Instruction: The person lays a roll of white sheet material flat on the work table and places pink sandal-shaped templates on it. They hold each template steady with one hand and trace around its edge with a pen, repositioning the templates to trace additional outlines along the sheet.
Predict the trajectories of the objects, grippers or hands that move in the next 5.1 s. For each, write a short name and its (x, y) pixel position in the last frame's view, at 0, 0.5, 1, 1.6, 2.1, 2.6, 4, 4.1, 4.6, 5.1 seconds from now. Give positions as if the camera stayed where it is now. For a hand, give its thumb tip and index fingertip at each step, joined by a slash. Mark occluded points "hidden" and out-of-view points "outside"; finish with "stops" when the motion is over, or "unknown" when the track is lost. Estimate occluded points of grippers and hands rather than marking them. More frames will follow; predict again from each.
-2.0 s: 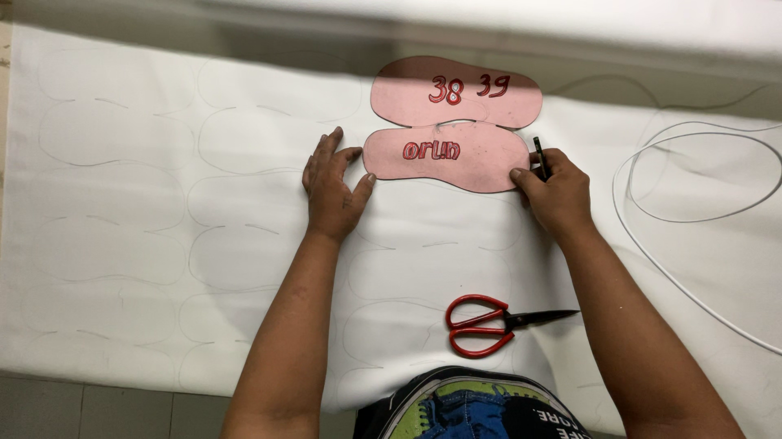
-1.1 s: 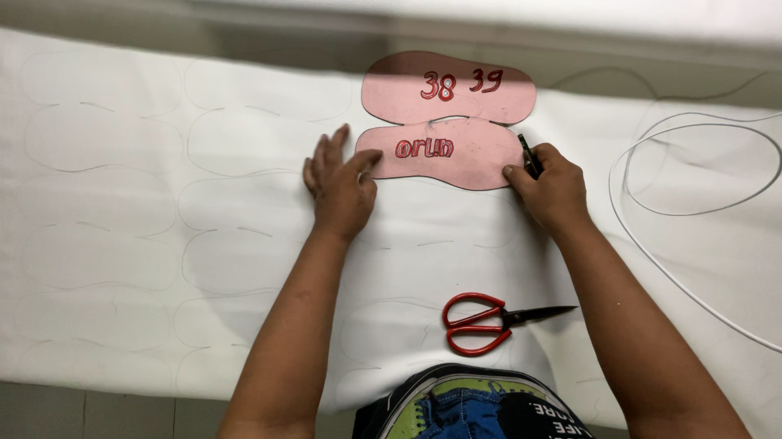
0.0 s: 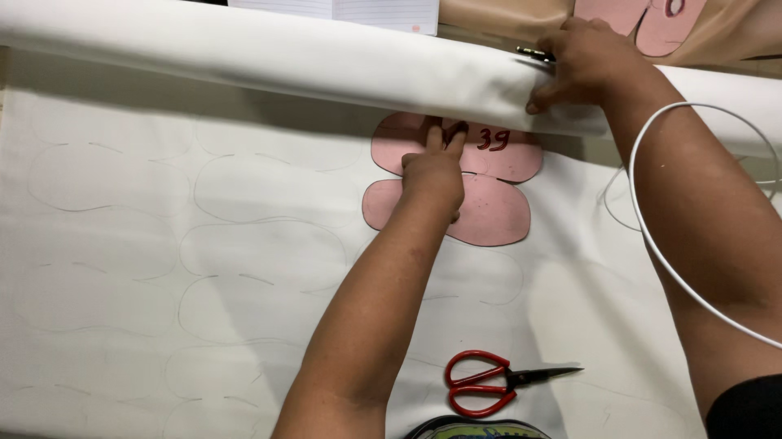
dark pen: (535, 55) (530, 38) (375, 182) (405, 156) (374, 125) (487, 99) (442, 233) (410, 235) (495, 234) (478, 163)
roll of white sheet material: (391, 71) (391, 51) (424, 63) stops
left hand: (442, 217)/(459, 130) (431, 216)/(459, 121) (465, 225)/(463, 198) (457, 229)/(453, 198) (455, 222)/(462, 183) (456, 209)/(468, 177) (470, 159)/(459, 182) (467, 156)/(459, 183) (443, 213)/(450, 202) (450, 231)/(454, 196)
right hand: (530, 114)/(539, 54) (524, 83)/(539, 39) (364, 191)/(371, 189) (399, 169)/(411, 165) (362, 134)/(373, 132) (473, 102)/(480, 102) (429, 236)/(431, 230) (397, 239)/(402, 229) (476, 225)/(477, 228) (469, 160)/(469, 165)

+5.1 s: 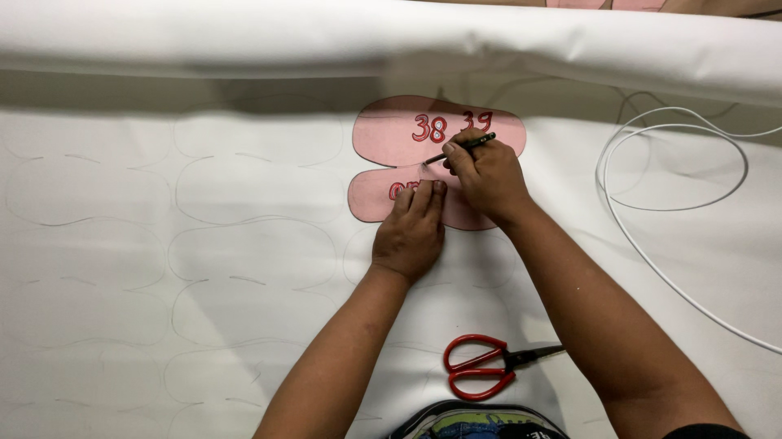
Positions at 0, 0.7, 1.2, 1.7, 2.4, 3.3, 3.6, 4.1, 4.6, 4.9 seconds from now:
pink double sandal-sole template: (436, 162) (436, 162) (530, 247) (698, 311) (619, 308) (599, 297) (589, 292) stops
dark pen: (459, 148) (535, 170) (605, 294) outside (719, 349) outside outside outside outside outside
red-handled scissors: (502, 362) (502, 362) (502, 362) (477, 354) (429, 344) stops
roll of white sheet material: (391, 38) (391, 38) (391, 38) (391, 38) (391, 38) (551, 188) (556, 189) (595, 60) (560, 50) (573, 51)
left hand: (438, 218)/(439, 182) (435, 214)/(438, 184) (468, 266)/(458, 238) (477, 375)/(461, 331) (526, 361)/(516, 332) (532, 361)/(508, 326) (522, 357)/(514, 323) (530, 359)/(525, 320) stops
right hand: (450, 145)/(451, 150) (525, 174)/(531, 168) (584, 294)/(581, 301) (760, 408)/(770, 397) (686, 360)/(690, 345) outside outside outside outside outside

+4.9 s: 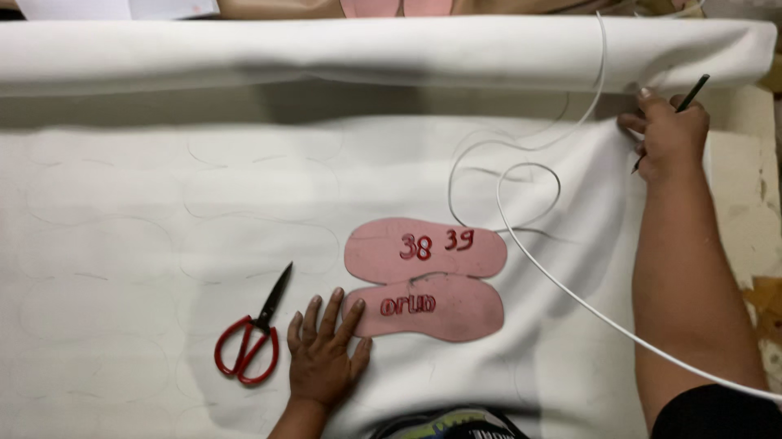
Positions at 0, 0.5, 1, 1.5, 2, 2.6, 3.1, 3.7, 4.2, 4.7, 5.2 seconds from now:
dark pen: (678, 113) (612, 355) (736, 420) (573, 343) (538, 304) (526, 303) (523, 306) (508, 305) (354, 300) (380, 274) (349, 223)
roll of white sheet material: (373, 56) (288, 80) (402, 193) (324, 240) stops
left hand: (366, 340)/(357, 302) (367, 341)/(357, 302) (478, 345)/(489, 312) (347, 338)/(339, 308) (358, 336)/(339, 309) (352, 338)/(341, 312) (351, 337)/(341, 314) (371, 332)/(378, 314) (442, 361)/(436, 332) (442, 359)/(438, 323) (442, 361)/(439, 321)
right hand: (644, 90)/(661, 91) (586, 353)/(611, 332) (687, 414)/(715, 422) (535, 343)/(537, 322) (498, 316)/(507, 306) (497, 313)/(504, 297) (493, 315)/(504, 298) (488, 314)/(504, 302) (344, 313)/(353, 306) (374, 287)/(383, 284) (338, 233)/(346, 228)

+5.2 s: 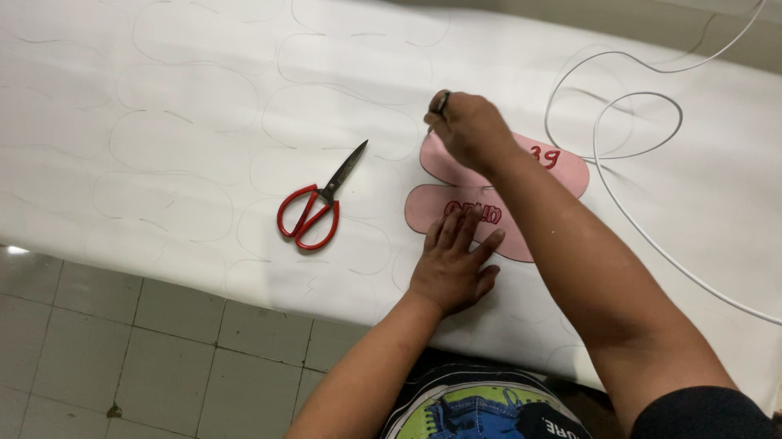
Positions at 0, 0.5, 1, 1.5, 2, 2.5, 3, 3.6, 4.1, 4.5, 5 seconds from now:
pink double sandal-sole template: (497, 190) (496, 190) (499, 192) (500, 191) (497, 188) (499, 186) (497, 185) (497, 190) (600, 105) (528, 119) (469, 127)
dark pen: (439, 110) (624, 163) (575, 202) (547, 272) (436, 239) (535, 190) (532, 192) (590, 226) (665, 161) (615, 169) (690, 140)
left hand: (492, 273)/(501, 231) (495, 270)/(502, 232) (495, 271)/(504, 234) (488, 254)/(495, 234) (457, 151)/(472, 196) (466, 214)/(474, 206) (468, 223)/(476, 207) (468, 234)/(478, 204) (448, 207)/(454, 178) (427, 122)/(436, 107) (393, 125)/(394, 109)
right hand: (426, 116)/(433, 115) (607, 160)/(609, 163) (558, 202)/(562, 200) (530, 270)/(535, 264) (419, 239)/(417, 225) (530, 189)/(525, 189) (517, 185)/(521, 184) (562, 235)/(566, 246) (632, 162)/(628, 168) (588, 170)/(585, 172) (658, 137)/(651, 145)

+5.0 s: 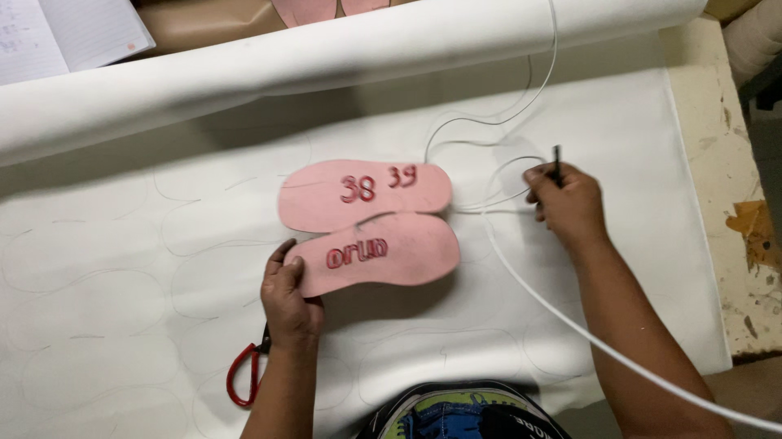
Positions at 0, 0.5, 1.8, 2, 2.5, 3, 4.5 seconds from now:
pink double sandal-sole template: (369, 224) (353, 196) (419, 157) (418, 152) (396, 155) stops
dark pen: (557, 168) hidden (526, 179) (508, 174) (483, 176) (489, 172) (369, 195)
white cable: (489, 207) (772, 96) (579, 141) stops
left hand: (296, 260)/(293, 239) (307, 256)/(300, 242) (324, 225)/(313, 195) (326, 235)/(306, 205) (338, 228)/(321, 208) (337, 230)/(322, 208) (434, 237)/(434, 214)
right hand: (531, 175)/(530, 180) outside (485, 187)/(493, 187) (477, 190)/(490, 174) (462, 189)/(478, 165) (461, 189)/(476, 172) (361, 213)/(369, 209)

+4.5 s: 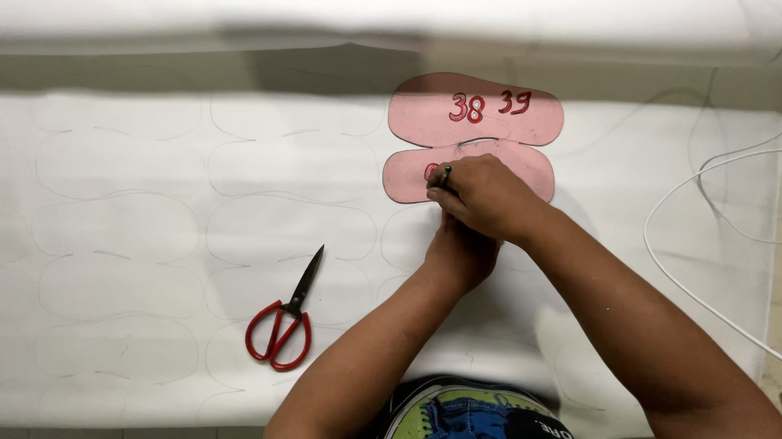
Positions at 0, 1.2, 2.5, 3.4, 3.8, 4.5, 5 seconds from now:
dark pen: (444, 177) (392, 101) (591, 134) (476, 204) (475, 203) (523, 110) (563, 161)
left hand: (489, 234)/(494, 211) (500, 238)/(486, 177) (470, 181)/(495, 123) (456, 191)/(493, 125) (460, 184)/(464, 111) (463, 180)/(454, 174) (460, 174)/(452, 169)
right hand: (431, 194)/(438, 192) (387, 118)/(401, 119) (568, 134)/(571, 133) (461, 206)/(465, 200) (454, 208)/(453, 201) (503, 119)/(513, 125) (550, 173)/(564, 164)

